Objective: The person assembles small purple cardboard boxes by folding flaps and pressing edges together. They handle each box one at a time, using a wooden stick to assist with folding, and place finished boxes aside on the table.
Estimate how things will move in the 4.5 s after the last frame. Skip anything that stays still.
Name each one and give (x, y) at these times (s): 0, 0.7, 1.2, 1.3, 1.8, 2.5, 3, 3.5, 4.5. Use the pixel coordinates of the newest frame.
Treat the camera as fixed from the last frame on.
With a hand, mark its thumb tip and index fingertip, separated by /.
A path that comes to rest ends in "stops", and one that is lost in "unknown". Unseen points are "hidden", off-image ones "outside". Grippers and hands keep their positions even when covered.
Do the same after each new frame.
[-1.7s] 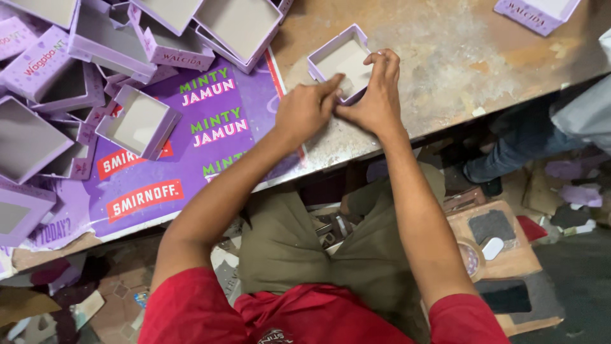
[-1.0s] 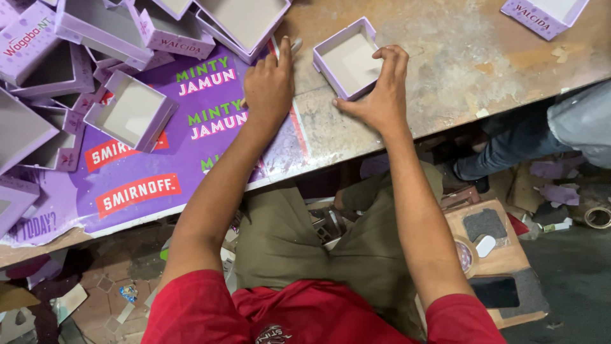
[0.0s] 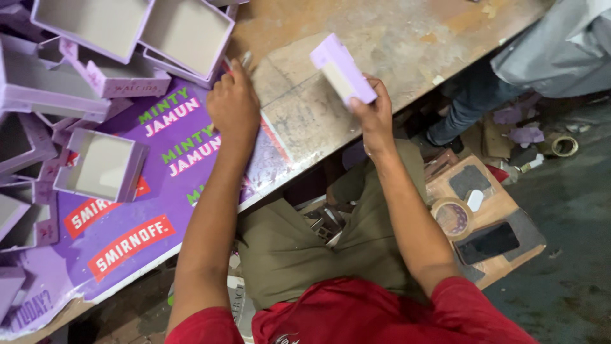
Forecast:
small purple cardboard box: (343, 71) (344, 50) (307, 54) (297, 61) (294, 82) (289, 81) (298, 91) (280, 125) (288, 96)
flat wooden stick: (239, 69) (245, 72) (250, 64) (243, 65) (276, 43) (305, 107) (257, 110) (252, 149) (263, 131)
left hand: (244, 77)/(233, 61) (248, 78)/(237, 61) (250, 76)/(240, 53) (249, 72)/(236, 48) (274, 47)/(275, 28) (298, 115)/(305, 94) (254, 118)/(255, 98) (250, 156)/(252, 127) (262, 145)/(263, 118)
right hand: (351, 99)/(357, 77) (364, 61)/(356, 62) (329, 54)/(319, 54) (317, 65)/(304, 64) (309, 106)/(297, 94) (303, 112)/(295, 112) (322, 100)/(350, 68) (303, 123)/(307, 98) (313, 102)/(332, 72)

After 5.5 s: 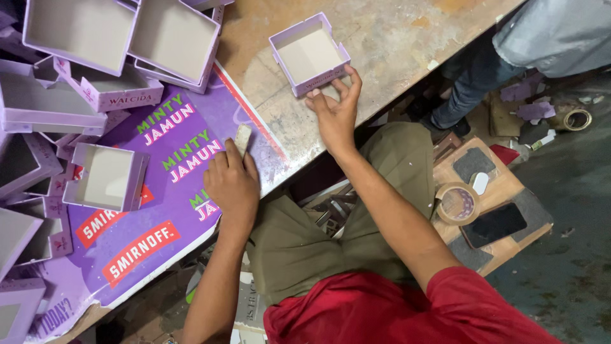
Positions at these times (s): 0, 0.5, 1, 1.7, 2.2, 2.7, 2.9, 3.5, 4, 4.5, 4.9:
small purple cardboard box: (308, 54) (315, 50) (299, 97) (297, 98) (295, 100) (294, 100) (293, 100) (291, 99) (292, 99) (295, 100) (287, 114)
right hand: (317, 89)/(349, 64) (326, 65)/(363, 49) (322, 88)/(343, 64) (277, 69)/(275, 63) (275, 71)/(273, 65) (275, 69)/(268, 63) (272, 67)/(267, 62) (269, 69)/(267, 63) (274, 72)/(270, 64) (299, 58)/(304, 59) (292, 76)/(285, 60)

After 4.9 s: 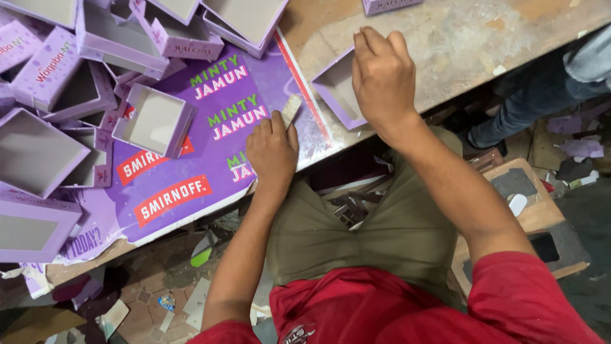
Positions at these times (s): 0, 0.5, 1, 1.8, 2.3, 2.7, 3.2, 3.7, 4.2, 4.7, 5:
small purple cardboard box: (344, 88) (334, 96) (351, 88) (358, 44) (359, 38) (359, 40) (352, 46) (353, 47) (364, 53) (353, 60) (352, 58)
flat wooden stick: (288, 115) (290, 112) (291, 110) (326, 65) (330, 57) (351, 109) (355, 112) (354, 96) (329, 163) (310, 91) (359, 109)
left hand: (290, 126)/(276, 113) (292, 125)/(277, 112) (297, 118)/(276, 107) (314, 85)/(319, 58) (322, 75)/(321, 52) (359, 97)/(361, 73) (361, 94)/(362, 72) (349, 100)/(347, 67) (338, 158)/(333, 137) (306, 113)/(307, 77) (354, 129)/(364, 91)
right hand: (359, 50)/(357, 31) (338, 85)/(336, 46) (380, 78)/(378, 54) (374, 75)/(378, 47) (371, 75)/(378, 45) (373, 71)/(376, 48) (376, 66)/(378, 45) (375, 65)/(378, 42) (395, 42)/(403, 13) (377, 59)/(388, 31) (383, 56)/(386, 33)

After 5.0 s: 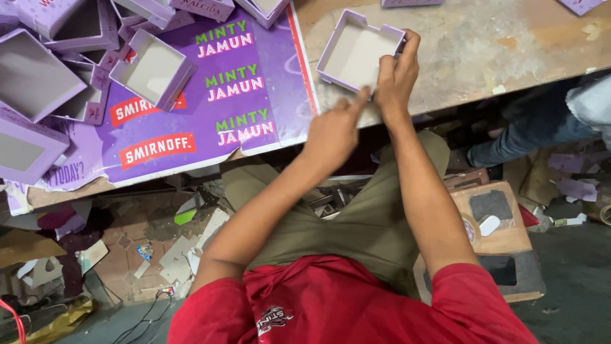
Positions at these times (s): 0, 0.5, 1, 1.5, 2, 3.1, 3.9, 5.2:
small purple cardboard box: (360, 54) (360, 52) (347, 59) (302, 90) hidden hidden hidden hidden
small purple cardboard box: (412, 3) (412, 3) (412, 3) (412, 3) (412, 3) (412, 3) (390, 19) (373, 33)
flat wooden stick: (355, 103) (295, 75) (300, 83) (254, 74) hidden (260, 78) (266, 86) (360, 81)
left hand: (347, 121)/(363, 86) (297, 87)/(294, 64) (322, 81)/(308, 61) (265, 87)/(259, 74) (147, 8)/(156, 3) (266, 53)/(287, 61) (264, 61)/(291, 57) (361, 82)/(366, 72)
right hand: (389, 57)/(396, 36) (391, 59)/(397, 32) (379, 61)/(383, 39) (377, 52)/(371, 40) (364, 57)/(368, 44) (383, 40)/(387, 24) (418, 9)/outside (382, 60)/(388, 41)

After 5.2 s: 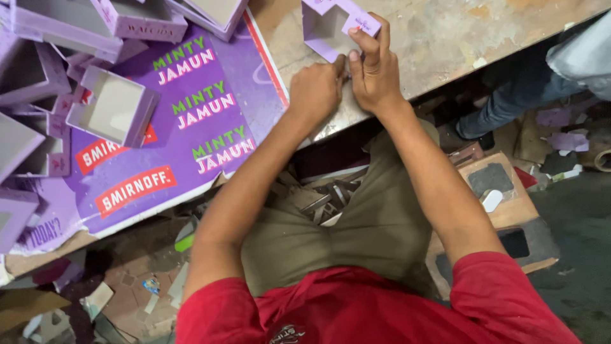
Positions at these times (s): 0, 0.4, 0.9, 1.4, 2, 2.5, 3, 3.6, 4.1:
small purple cardboard box: (338, 27) (338, 34) (337, 41) (351, 34) (341, 32) (334, 36) stops
flat wooden stick: (336, 76) (310, 48) (305, 45) (333, 67) (299, 25) (353, 81) (276, 19) (286, 29) (335, 86)
left hand: (336, 77)/(340, 65) (312, 60)/(312, 38) (303, 63)/(309, 43) (326, 82)/(321, 68) (293, 32)/(296, 5) (346, 90)/(354, 60) (276, 25)/(274, 2) (280, 38)/(284, 11) (328, 92)/(335, 68)
right hand: (354, 52)/(356, 32) (351, 51)/(352, 33) (353, 50)/(355, 33) (382, 26)/outside (335, 77)/(361, 10) (333, 74)/(363, 15) stops

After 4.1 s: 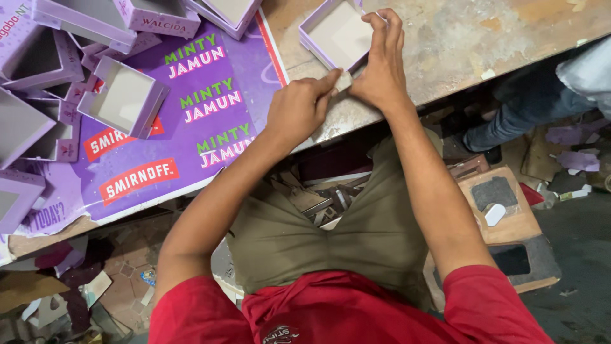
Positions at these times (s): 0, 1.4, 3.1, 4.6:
small purple cardboard box: (339, 32) (371, 27) (330, 50) hidden
flat wooden stick: (338, 86) hidden (273, 31) (272, 48)
right hand: (339, 75)/(367, 18) (411, 31)/(388, 29) (334, 94)/(339, 75) unknown

